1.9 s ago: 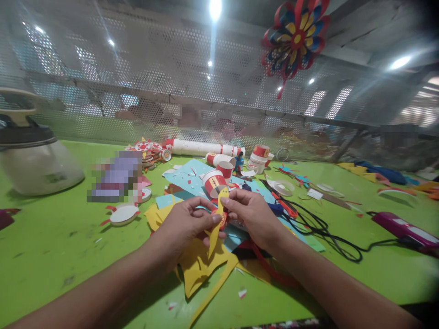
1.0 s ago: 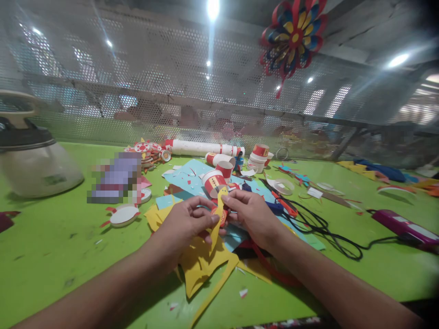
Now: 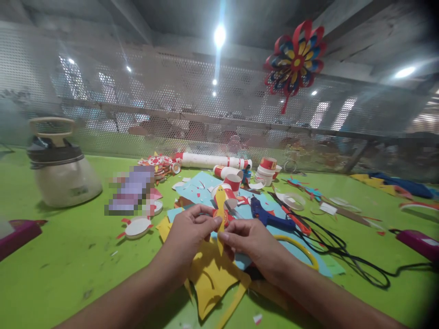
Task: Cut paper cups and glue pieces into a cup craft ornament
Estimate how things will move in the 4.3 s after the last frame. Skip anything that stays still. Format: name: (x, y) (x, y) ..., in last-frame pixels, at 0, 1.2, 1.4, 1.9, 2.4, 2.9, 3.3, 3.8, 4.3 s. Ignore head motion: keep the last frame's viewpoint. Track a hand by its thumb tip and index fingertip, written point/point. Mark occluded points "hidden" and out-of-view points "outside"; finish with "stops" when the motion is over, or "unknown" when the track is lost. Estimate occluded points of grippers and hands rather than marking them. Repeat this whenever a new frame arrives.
left hand: (227, 223)/(216, 218) (224, 217)/(218, 219) (223, 214)/(218, 221) (220, 213)/(215, 219) (222, 217)/(218, 223) (221, 219)/(220, 222) (222, 218)/(220, 224) (149, 196)/(143, 199) (133, 220)/(131, 223)
right hand: (217, 235)/(226, 247) (217, 237)/(225, 248) (217, 237)/(225, 249) (227, 250)/(222, 245) (222, 230)/(220, 239) (224, 224)/(225, 235) (225, 224)/(226, 234) (225, 227)/(229, 237) (227, 225)/(233, 237)

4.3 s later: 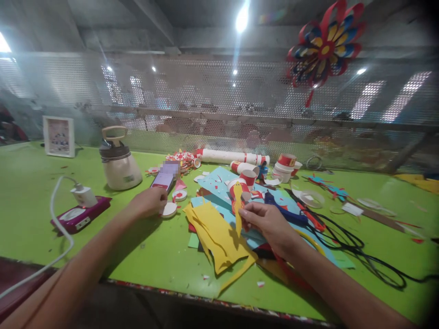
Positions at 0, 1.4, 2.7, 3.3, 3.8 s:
yellow foam strip: (238, 210) (237, 207) (233, 211) (230, 210) (226, 206)
white cup base with red tabs: (168, 209) (231, 208) (232, 210) (231, 209) (227, 204)
left hand: (167, 202)/(166, 204) (231, 206)/(227, 208) (237, 208)/(230, 206) (234, 208)/(227, 206) (231, 203)/(224, 199)
right hand: (239, 210)/(244, 220) (238, 211)/(239, 217) (235, 212)/(238, 224) (241, 209)/(242, 211) (240, 204)/(239, 223)

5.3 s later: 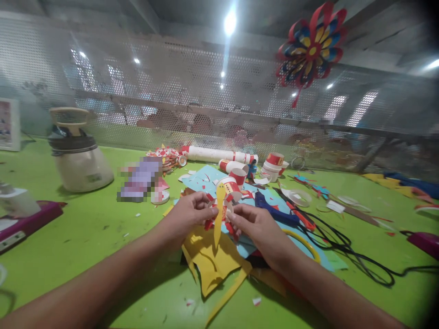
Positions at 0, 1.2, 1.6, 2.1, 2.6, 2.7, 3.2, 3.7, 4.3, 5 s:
yellow foam strip: (219, 216) (217, 241) (215, 244) (229, 248) stops
white cup base with red tabs: (219, 213) (214, 236) (211, 241) (223, 238) stops
cup base dial with red hexagon: (160, 196) (160, 195) (162, 193) (204, 196) (210, 203) (209, 200) (226, 219) (226, 212) (224, 213) (221, 213)
left hand: (223, 212)/(216, 207) (164, 197)/(166, 186) (164, 199)/(167, 185) (207, 203)/(208, 172) (213, 213)/(217, 179) (212, 212)/(216, 180) (227, 235)/(234, 186) (228, 225)/(234, 196) (228, 229)/(227, 184) (218, 227)/(227, 192)
right hand: (225, 213)/(226, 223) (222, 234)/(230, 245) (218, 238)/(226, 250) (240, 211)/(237, 220) (250, 225)/(236, 221) (250, 226)/(238, 227) (240, 209)/(234, 212) (237, 213)/(232, 212) (235, 215)/(227, 202) (228, 235)/(233, 194)

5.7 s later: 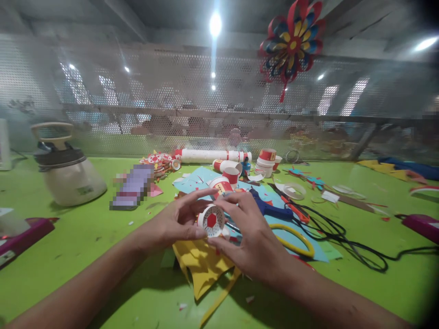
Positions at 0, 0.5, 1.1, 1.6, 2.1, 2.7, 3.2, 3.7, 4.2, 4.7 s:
yellow foam strip: (221, 250) (221, 250) (221, 250) (221, 250) (221, 250) hidden hidden (206, 211) (204, 207) (208, 210)
white cup base with red tabs: (216, 240) (216, 240) (216, 240) (216, 240) hidden hidden hidden (212, 213) (211, 208) (212, 207)
cup base dial with red hexagon: (212, 220) (222, 219) (219, 232) (218, 233) (216, 235) (214, 236) (227, 209) (215, 215) (211, 215) (210, 215)
left hand: (207, 234)/(218, 192) (193, 223)/(180, 238) (193, 236)/(186, 247) (196, 235)/(188, 246) (198, 246)/(194, 249) (190, 219)/(181, 231) (206, 212)/(202, 226) (215, 215)/(215, 220) (214, 214)/(216, 212) (212, 215)/(207, 221)
right hand: (213, 238)/(212, 209) (220, 226)/(222, 221) (215, 236)/(231, 240) (214, 239)/(229, 235) (216, 244)/(221, 230) (211, 244)/(217, 234) (223, 219)/(228, 198) (214, 227)/(218, 197) (217, 228)/(214, 199) (228, 219)/(219, 204)

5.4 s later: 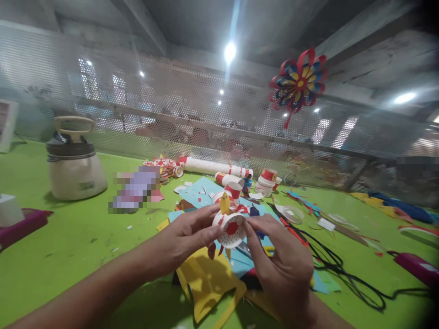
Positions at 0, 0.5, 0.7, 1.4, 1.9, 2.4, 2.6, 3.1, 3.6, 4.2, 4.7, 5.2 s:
yellow foam strip: (226, 227) (226, 231) (225, 233) (226, 232) (218, 230) (208, 217) (208, 216) (212, 223) (211, 224) stops
white cup base with red tabs: (225, 225) (225, 230) (224, 231) (225, 231) (221, 233) (217, 218) (218, 219) (218, 225) (217, 226) (216, 228) (218, 228) (213, 229)
cup base dial with red hexagon: (233, 229) (233, 235) (232, 236) (232, 235) (220, 239) (212, 226) (212, 224) (214, 227) (213, 227) (215, 228) (217, 229) (213, 231)
left hand: (227, 230)/(244, 232) (227, 238)/(242, 239) (227, 236)/(241, 241) (224, 235)/(240, 238) (232, 237)/(233, 233) (217, 225)/(221, 217) (218, 220)/(218, 213) (220, 221)/(222, 219) (221, 222)/(223, 220) (222, 223)/(223, 224) (224, 228)/(224, 221) (224, 240)/(210, 196)
right hand: (247, 230)/(243, 225) (249, 235)/(244, 229) (246, 236)/(243, 231) (247, 234)/(245, 230) (236, 243)/(234, 233) (241, 236)/(237, 238) (231, 244)/(231, 246) (235, 239)/(231, 252) (234, 240)/(227, 250) (236, 237)/(235, 255) (235, 239)/(236, 253) (229, 241)/(229, 254)

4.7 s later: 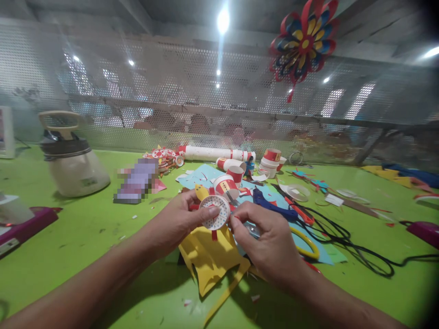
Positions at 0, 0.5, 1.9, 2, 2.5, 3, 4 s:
yellow foam strip: (211, 208) (208, 211) (205, 210) (207, 212) (217, 208) (217, 220) (217, 222)
cup base dial with red hexagon: (214, 212) (211, 214) (207, 213) (209, 214) (217, 206) (218, 204) (217, 208)
left hand: (220, 210)/(222, 203) (222, 222)/(208, 180) (220, 221)/(207, 177) (220, 223)/(207, 177) (223, 212)/(210, 181) (224, 217)/(222, 201) (222, 219)/(225, 210)
right hand: (233, 220)/(235, 234) (227, 222)/(228, 235) (222, 218)/(226, 224) (220, 218)/(222, 216) (226, 210)/(226, 211) (228, 209)/(228, 209) (226, 213)/(227, 215)

